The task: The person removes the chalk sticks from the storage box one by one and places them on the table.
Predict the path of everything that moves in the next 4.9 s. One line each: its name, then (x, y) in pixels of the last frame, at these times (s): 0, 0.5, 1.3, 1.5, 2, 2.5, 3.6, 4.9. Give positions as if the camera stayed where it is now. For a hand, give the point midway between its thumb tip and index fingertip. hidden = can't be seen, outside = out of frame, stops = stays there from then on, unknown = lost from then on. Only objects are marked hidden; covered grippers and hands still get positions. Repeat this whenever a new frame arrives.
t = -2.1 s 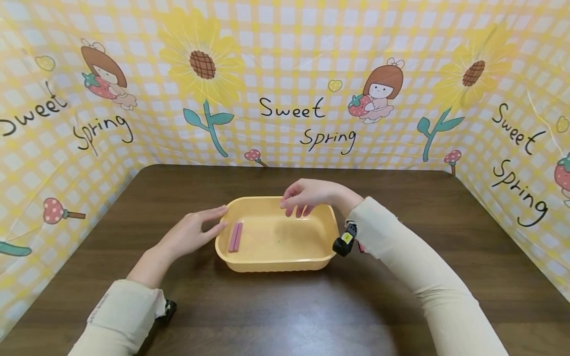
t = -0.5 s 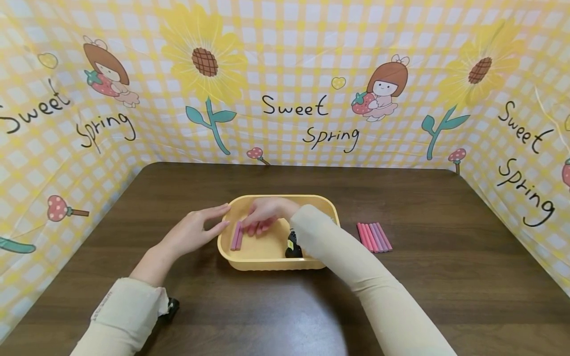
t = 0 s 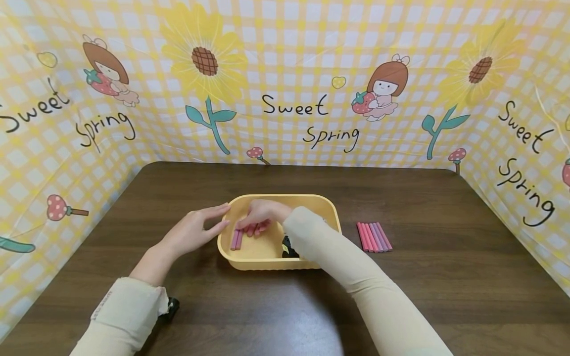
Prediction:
pinkish-purple chalk stick: (240, 234) (242, 235) (251, 229) (256, 225) (271, 214) (281, 211) (318, 209) (372, 216)
right hand: (234, 230) (235, 231) (244, 223) (248, 219) (262, 209) (272, 205) (306, 203) (358, 210)

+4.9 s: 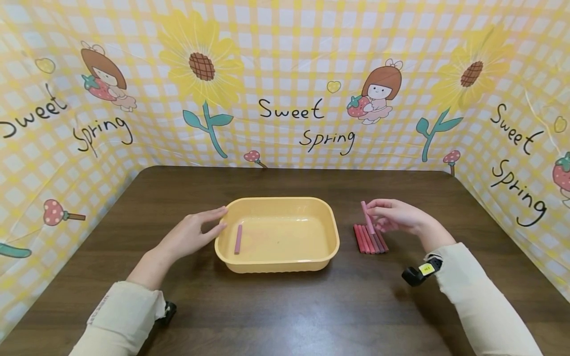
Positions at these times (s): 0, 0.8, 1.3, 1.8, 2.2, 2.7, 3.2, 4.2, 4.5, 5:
pinkish-purple chalk stick: (368, 218) (387, 231) (386, 236) stops
right hand: (355, 212) (374, 225) (372, 229) (373, 227) (357, 213) (315, 208) (282, 211) (240, 219) (236, 227) (231, 235)

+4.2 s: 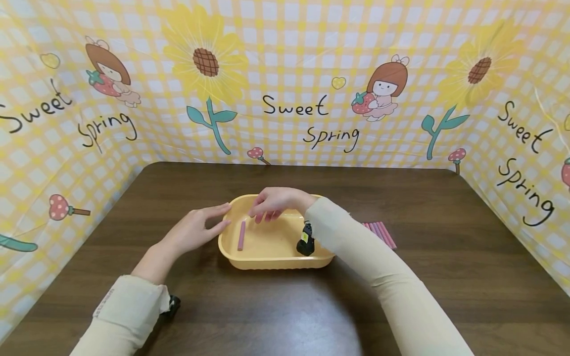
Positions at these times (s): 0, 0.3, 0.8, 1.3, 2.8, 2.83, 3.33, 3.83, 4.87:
pinkish-purple chalk stick: (241, 235) (241, 235) (241, 235) (243, 235) (252, 230) (254, 229) (278, 212) (298, 206) (333, 210)
right hand: (243, 216) (239, 224) (235, 232) (236, 232) (243, 226) (244, 224) (268, 208) (288, 202) (321, 204)

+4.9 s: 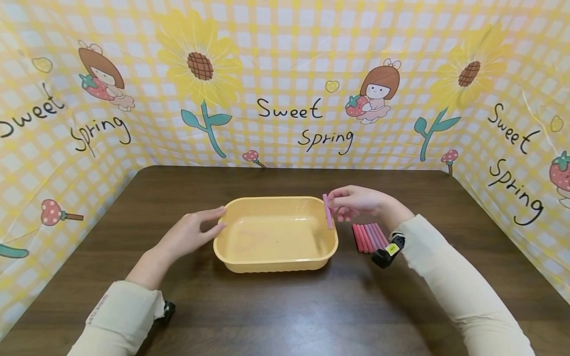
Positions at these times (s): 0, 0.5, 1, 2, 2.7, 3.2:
pinkish-purple chalk stick: (328, 212) (342, 215) (357, 219) (386, 223) (388, 234) (388, 236)
right hand: (316, 206) (331, 210) (345, 213) (374, 216) (375, 229) (374, 230)

